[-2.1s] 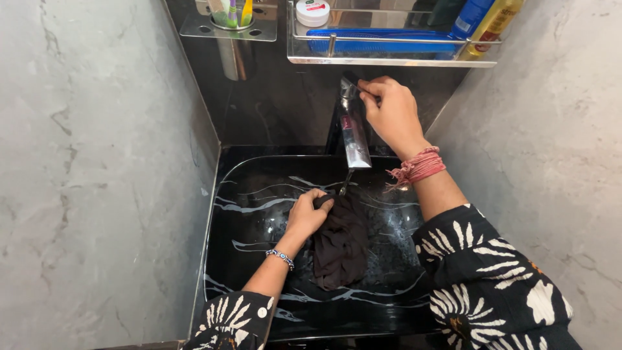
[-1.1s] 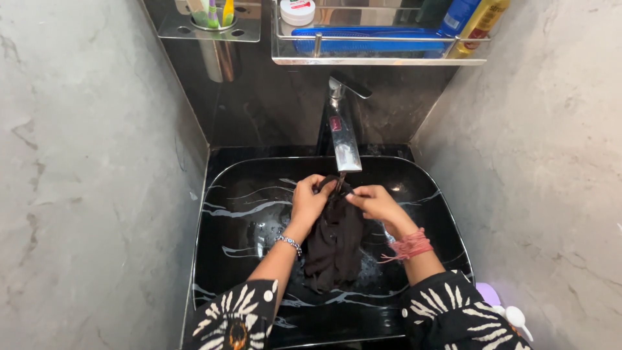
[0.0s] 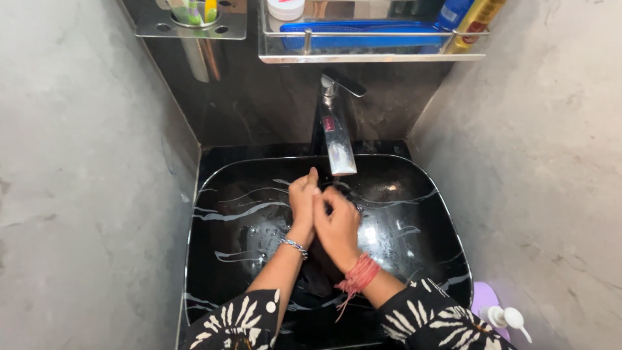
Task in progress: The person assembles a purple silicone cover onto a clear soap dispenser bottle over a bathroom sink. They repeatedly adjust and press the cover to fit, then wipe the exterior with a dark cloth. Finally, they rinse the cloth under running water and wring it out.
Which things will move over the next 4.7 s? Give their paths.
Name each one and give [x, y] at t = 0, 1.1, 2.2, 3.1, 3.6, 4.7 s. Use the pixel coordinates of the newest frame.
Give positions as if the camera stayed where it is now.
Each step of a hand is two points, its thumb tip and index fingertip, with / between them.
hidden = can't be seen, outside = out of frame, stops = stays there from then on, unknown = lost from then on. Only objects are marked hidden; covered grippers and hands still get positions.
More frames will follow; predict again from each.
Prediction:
dark brown cloth: [319, 262] [332, 250] [340, 225] [338, 240] [341, 254] [325, 256]
left hand: [315, 163]/[317, 187] [344, 180]/[344, 194] [305, 222]/[306, 198] [301, 180]/[304, 179] [329, 189]/[333, 195] [315, 183]/[321, 189]
right hand: [318, 195]/[322, 206] [353, 170]/[347, 183] [382, 162]/[378, 182] [331, 196]/[338, 202] [335, 178]/[336, 194] [310, 195]/[314, 202]

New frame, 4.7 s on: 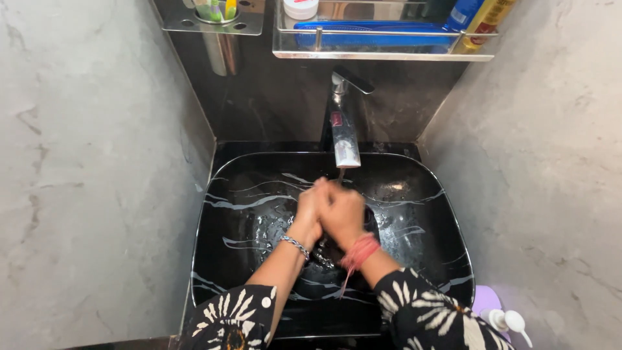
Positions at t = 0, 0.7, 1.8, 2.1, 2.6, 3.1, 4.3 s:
dark brown cloth: [330, 248] [341, 230] [354, 216] [345, 234] [334, 239] [320, 238] [352, 216]
left hand: [323, 178]/[329, 184] [313, 185]/[310, 158] [322, 172]/[322, 171] [347, 180]/[344, 177] [325, 174]/[327, 188] [309, 168]/[317, 184] [338, 179]/[343, 181]
right hand: [318, 187]/[322, 195] [348, 173]/[354, 170] [394, 154]/[394, 150] [350, 166]/[346, 165] [343, 173]/[338, 181] [319, 189]/[320, 190] [381, 152]/[370, 152]

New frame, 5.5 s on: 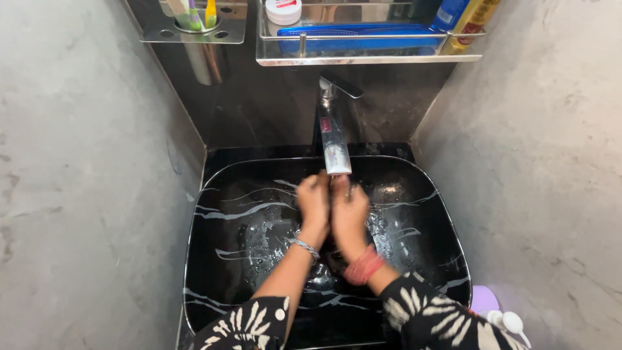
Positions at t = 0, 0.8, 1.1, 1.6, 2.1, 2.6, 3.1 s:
dark brown cloth: [332, 238] [348, 229] [355, 219] [340, 216] [328, 227] [325, 223] [327, 228]
left hand: [326, 176]/[328, 186] [333, 180]/[318, 147] [333, 174]/[335, 178] [317, 172]/[326, 173] [310, 165]/[313, 181] [310, 170]/[315, 192] [317, 174]/[324, 193]
right hand: [339, 178]/[338, 197] [340, 199]/[343, 184] [364, 168]/[364, 160] [370, 166]/[377, 169] [336, 182]/[338, 182] [329, 186]/[339, 191] [330, 184]/[344, 186]

